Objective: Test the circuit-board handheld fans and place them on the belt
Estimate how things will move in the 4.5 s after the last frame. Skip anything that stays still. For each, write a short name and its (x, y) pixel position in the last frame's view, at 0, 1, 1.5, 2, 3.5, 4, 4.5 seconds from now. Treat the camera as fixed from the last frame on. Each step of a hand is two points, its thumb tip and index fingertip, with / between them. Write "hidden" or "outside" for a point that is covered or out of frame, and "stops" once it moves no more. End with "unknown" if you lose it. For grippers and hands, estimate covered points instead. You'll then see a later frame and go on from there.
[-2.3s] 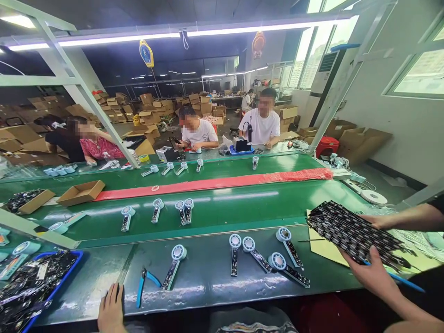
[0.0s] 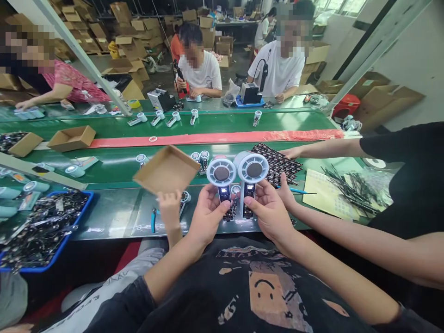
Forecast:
light blue handheld fan with exposed circuit board: (222, 183) (226, 184) (223, 185) (224, 184) (274, 147) (239, 135) (240, 136)
light blue handheld fan with exposed circuit board: (250, 180) (252, 176) (250, 175) (250, 174) (284, 145) (246, 134) (247, 134)
light blue handheld fan with exposed circuit board: (196, 161) (196, 161) (196, 161) (196, 161) (196, 161) (196, 161) (230, 145)
light blue handheld fan with exposed circuit board: (205, 160) (205, 160) (205, 160) (205, 160) (205, 160) (205, 160) (239, 134)
left hand: (230, 201)/(218, 185) (234, 202)/(222, 185) (232, 203)/(220, 186) (232, 202)/(220, 185) (245, 217)/(255, 211) (229, 201)/(228, 197) (231, 165)/(227, 166)
right hand: (244, 198)/(249, 177) (249, 196)/(251, 173) (247, 196)/(251, 176) (247, 196)/(251, 173) (272, 159)/(280, 151) (240, 140)/(245, 138) (230, 170)/(231, 169)

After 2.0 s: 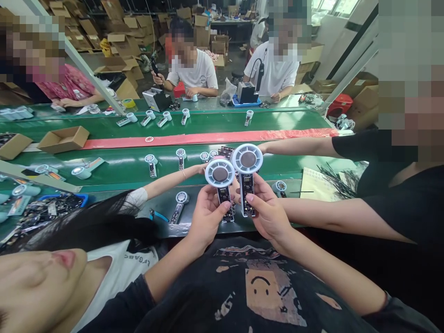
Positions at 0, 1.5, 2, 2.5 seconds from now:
light blue handheld fan with exposed circuit board: (221, 184) (270, 146) (236, 134) (237, 135)
light blue handheld fan with exposed circuit board: (247, 174) (280, 144) (243, 133) (244, 134)
light blue handheld fan with exposed circuit board: (205, 157) (205, 157) (205, 157) (224, 152)
light blue handheld fan with exposed circuit board: (214, 154) (214, 154) (214, 154) (237, 131)
left hand: (230, 202)/(218, 185) (243, 216)/(253, 211) (226, 201)/(226, 197) (228, 164)/(224, 166)
right hand: (244, 196)/(248, 173) (269, 159)/(276, 150) (237, 139)/(241, 137) (227, 170)/(228, 169)

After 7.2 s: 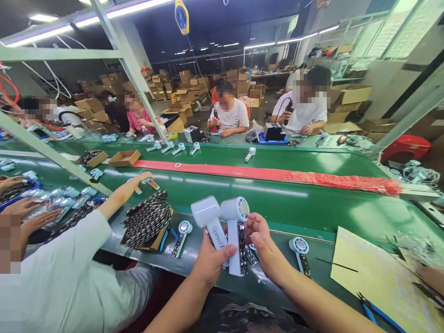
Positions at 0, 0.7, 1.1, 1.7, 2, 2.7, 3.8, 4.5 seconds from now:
light blue handheld fan with exposed circuit board: (212, 225) (211, 232) (199, 229) (205, 223) (203, 222) (205, 214) stops
light blue handheld fan with exposed circuit board: (236, 227) (233, 230) (235, 223) (227, 222) (224, 221) stops
left hand: (235, 246)/(220, 221) (227, 251)/(218, 234) (204, 244)/(208, 231) (209, 243)/(212, 224) (206, 240)/(210, 224) (202, 231)/(209, 216) stops
right hand: (258, 235)/(245, 218) (232, 242)/(228, 237) (233, 242)/(234, 222) (222, 240)/(226, 220) (217, 238)/(225, 220) (215, 233)/(226, 216) stops

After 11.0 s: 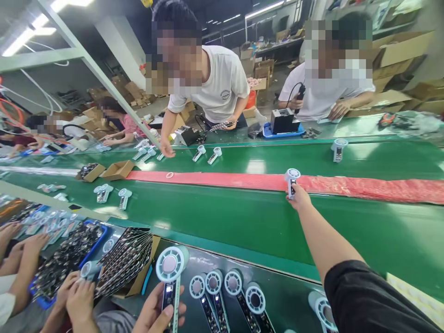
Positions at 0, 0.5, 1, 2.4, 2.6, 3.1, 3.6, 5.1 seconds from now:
light blue handheld fan with exposed circuit board: hidden (185, 280) (206, 273) (164, 274) (168, 279) (161, 294) (157, 291) (207, 318)
light blue handheld fan with exposed circuit board: (239, 295) (239, 295) (239, 295) (228, 286) (213, 293) (194, 319) (182, 310) (242, 332)
right hand: (289, 181)/(287, 184) (276, 196)/(281, 194) (248, 278)/(239, 268) (228, 297)/(228, 301) (198, 324)/(213, 293) outside/(198, 310) outside/(187, 302) outside/(244, 323)

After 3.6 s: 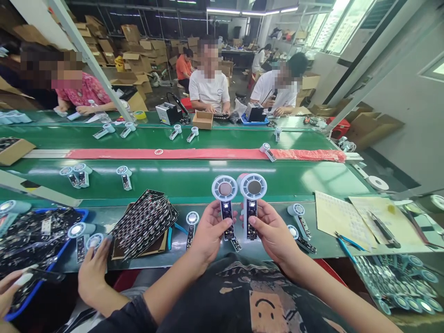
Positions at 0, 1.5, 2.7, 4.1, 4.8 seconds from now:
light blue handheld fan with exposed circuit board: (225, 201) (266, 201) (257, 206) (236, 226) (235, 226)
light blue handheld fan with exposed circuit board: (252, 199) (291, 191) (285, 192) (298, 207) (291, 205)
left hand: (235, 219)/(222, 203) (286, 210)/(260, 204) (275, 214)/(256, 208) (256, 235)/(244, 218) (255, 239)/(249, 231)
right hand: (249, 217)/(249, 201) (299, 205)/(286, 193) (296, 206)/(282, 196) (310, 223)/(291, 208) (301, 224)/(283, 205)

